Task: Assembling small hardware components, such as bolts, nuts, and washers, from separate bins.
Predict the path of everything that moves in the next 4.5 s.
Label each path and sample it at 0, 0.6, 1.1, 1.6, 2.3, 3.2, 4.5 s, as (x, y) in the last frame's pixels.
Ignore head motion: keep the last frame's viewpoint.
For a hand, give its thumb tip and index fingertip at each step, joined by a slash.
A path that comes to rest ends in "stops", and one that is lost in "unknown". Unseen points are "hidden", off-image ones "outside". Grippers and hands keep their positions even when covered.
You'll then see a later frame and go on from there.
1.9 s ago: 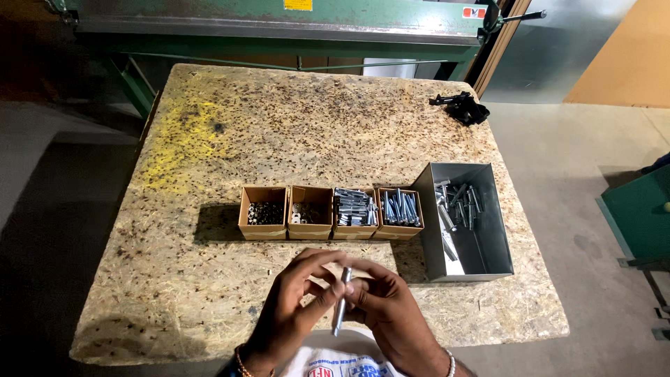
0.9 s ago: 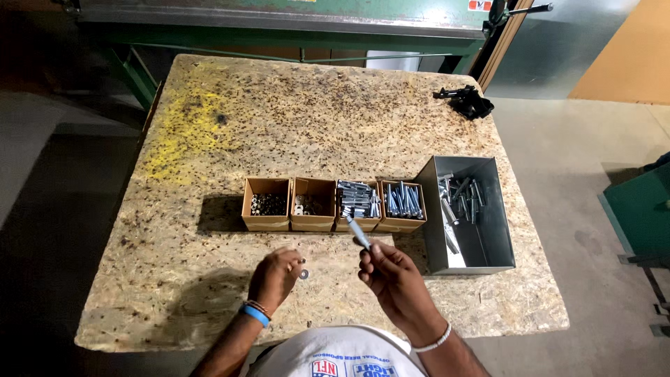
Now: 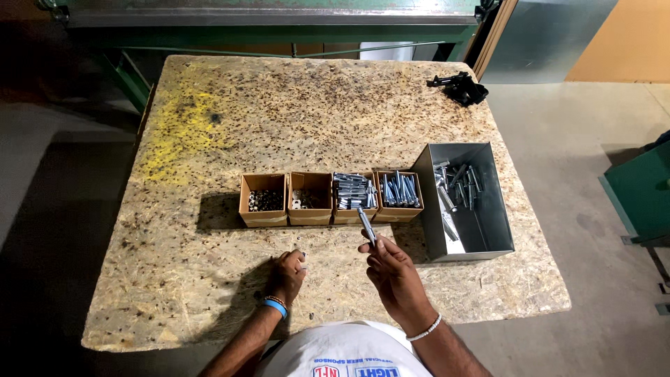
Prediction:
silver bolt with sleeve: (367, 226) (347, 238) (359, 238) (359, 236) (352, 235) (345, 232) (344, 231)
flat steel washer: (301, 265) (332, 224) (351, 225) (352, 225) (338, 228) (329, 229) (326, 228)
small hex nut: hidden hidden hidden (301, 258) (331, 224) (325, 226) (322, 225)
left hand: (303, 273)/(302, 266) (331, 232)/(328, 226) (324, 236)/(321, 215) (306, 262)/(305, 253) (329, 233)/(329, 219) (329, 233)/(330, 221) (324, 223)/(315, 235)
right hand: (377, 245)/(367, 235) (362, 256)/(349, 239) (367, 253)/(353, 247) (368, 251)/(355, 245) (367, 249)/(354, 235) (360, 243)/(348, 231) (358, 240)/(347, 230)

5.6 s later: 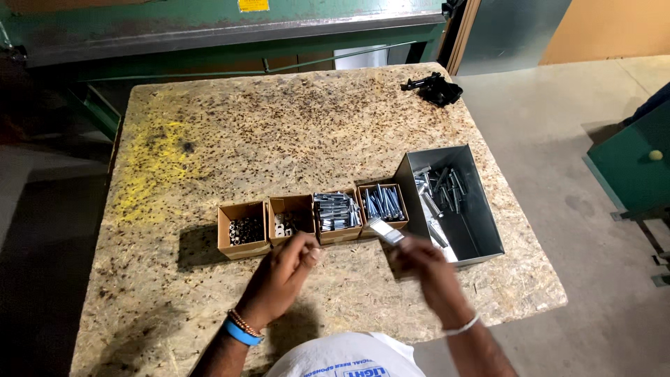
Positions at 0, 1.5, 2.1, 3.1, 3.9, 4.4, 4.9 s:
silver threaded bolt: hidden hidden (373, 205) (368, 214) (325, 260) (325, 249) (337, 239)
silver metal sleeve: hidden hidden hidden (318, 221) (311, 264) (327, 250) (339, 239)
left hand: (317, 254)/(317, 252) (266, 258)/(262, 262) (328, 227)/(328, 219) (316, 226)/(312, 217) (318, 269)/(309, 259) (295, 220)/(291, 224) (293, 222)/(298, 224)
right hand: (403, 247)/(394, 246) (369, 218)/(375, 213) (368, 216)/(377, 216) (372, 217)/(369, 215) (331, 253)/(317, 247) (334, 251)/(332, 251) (345, 238)/(351, 245)

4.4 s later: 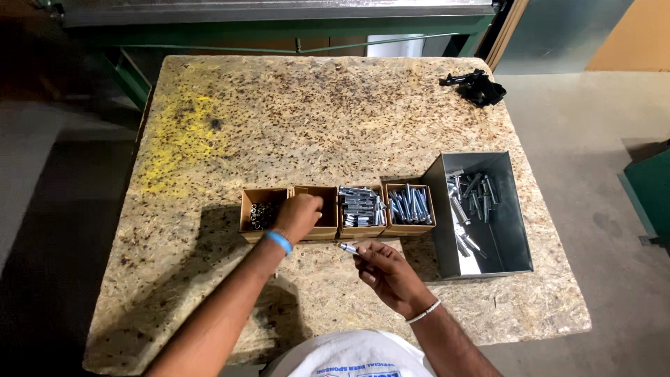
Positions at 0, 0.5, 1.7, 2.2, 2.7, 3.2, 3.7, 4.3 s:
silver threaded bolt: (351, 249) (366, 241) (362, 234) (362, 237) (360, 239) stops
silver metal sleeve: (353, 250) (368, 242) (365, 236) hidden hidden hidden hidden hidden
flat steel washer: hidden hidden (346, 225) (360, 233) (359, 235) stops
left hand: (319, 213)/(315, 217) (315, 213)/(320, 216) (339, 222)/(341, 218) (347, 245)/(348, 226) (261, 218)/(268, 223) (263, 213)/(269, 219) (261, 213)/(266, 219) (265, 214)/(270, 214)
right hand: (360, 252)/(358, 252) (374, 241)/(380, 249) (362, 238)/(361, 238) (366, 240)/(363, 243) (368, 244)/(359, 250) (372, 247)/(361, 245) (370, 247)/(362, 247) (370, 248)/(365, 249)

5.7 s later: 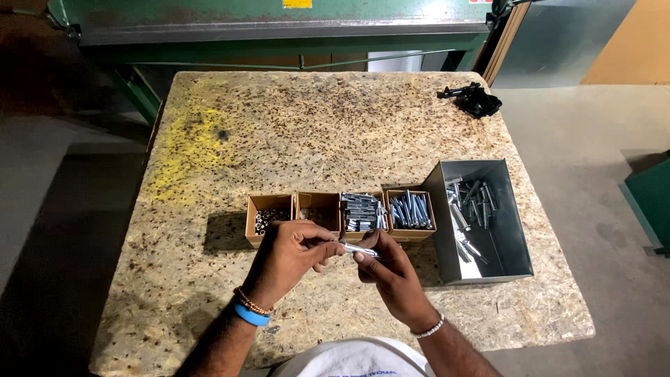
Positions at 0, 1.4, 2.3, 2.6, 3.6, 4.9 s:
silver threaded bolt: (360, 250) (358, 248) (360, 256) (393, 240) hidden hidden
silver metal sleeve: (361, 250) (360, 249) (363, 256) (395, 242) hidden hidden
left hand: (345, 248)/(342, 243) (331, 252)/(338, 247) (340, 256)/(333, 263) (357, 264)/(348, 251) (361, 256)/(342, 266) (380, 218)/(376, 205)
right hand: (358, 255)/(364, 257) (360, 254)/(362, 256) (360, 260)/(364, 262) (403, 256)/(403, 252) (427, 224)/(432, 219) (425, 222)/(427, 221)

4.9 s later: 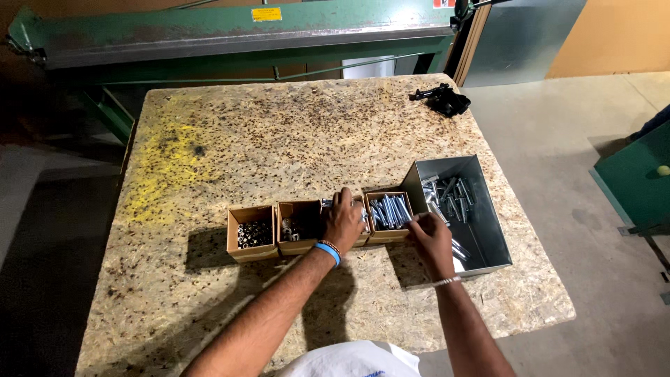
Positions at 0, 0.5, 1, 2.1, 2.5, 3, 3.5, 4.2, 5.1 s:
silver threaded bolt: (412, 220) (386, 220) (351, 251) (336, 259) (343, 256) (345, 252) (345, 246) (336, 251) (341, 252)
silver metal sleeve: hidden (358, 226) (320, 260) (339, 261) (346, 258) (349, 253) (348, 248) (338, 254) (347, 259)
flat steel washer: hidden hidden hidden hidden hidden hidden (324, 225) (327, 246) (338, 249)
left hand: (363, 224)/(358, 211) (361, 231)/(367, 223) (329, 263)/(336, 251) (303, 230)/(306, 231) (302, 232)/(306, 232) (303, 234)/(306, 235) (325, 228)/(325, 225) (325, 253)/(326, 245) (256, 239)/(262, 242)
right hand: (406, 224)/(408, 222) (403, 226)/(391, 220) (363, 249)/(351, 248) (341, 262)/(345, 266) (346, 260)/(346, 261) (347, 256)/(348, 257) (353, 249)/(356, 256) (338, 252)/(335, 254) (345, 252)/(342, 255)

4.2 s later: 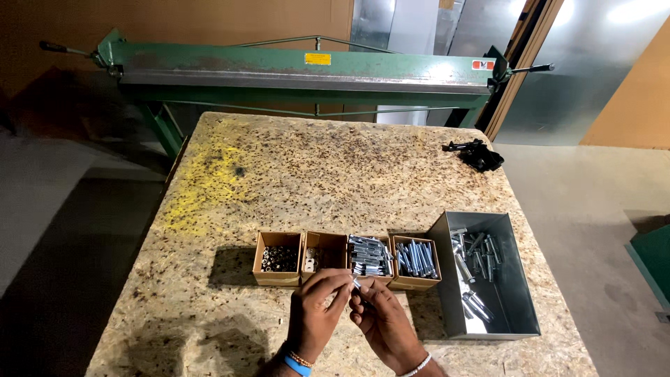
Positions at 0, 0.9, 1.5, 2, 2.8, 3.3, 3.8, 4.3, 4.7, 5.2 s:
silver threaded bolt: (359, 287) (365, 289) (368, 289) (364, 294) (365, 300) (364, 297) (363, 296) (362, 297) (362, 300) (373, 311)
silver metal sleeve: (361, 290) (370, 296) (373, 297) (371, 298) (367, 300) (366, 298) (365, 297) (364, 298) (364, 301) (375, 312)
flat steel washer: (353, 280) (362, 285) (365, 284) (360, 290) (358, 296) (356, 295) (354, 294) (354, 294) (355, 297) (366, 308)
small hex nut: hidden hidden (305, 245) (355, 288) (355, 296) (354, 296) (352, 293) (350, 294) (351, 296) (363, 307)
left hand: (350, 287)/(352, 279) (276, 262)/(282, 265) (300, 253)/(303, 253) (356, 295)/(358, 284) (357, 301)/(355, 289) (350, 303)/(366, 284) (339, 298)/(351, 295) (341, 293)/(343, 289) (347, 299)/(343, 306) (360, 314)/(355, 310)
right hand: (362, 288)/(358, 290) (369, 289)/(365, 291) (372, 290)/(371, 295) (368, 296)/(366, 304) (367, 302)/(364, 301) (365, 299)/(364, 301) (365, 298)/(364, 298) (363, 299)/(363, 300) (366, 301)/(365, 305) (384, 309)/(383, 317)

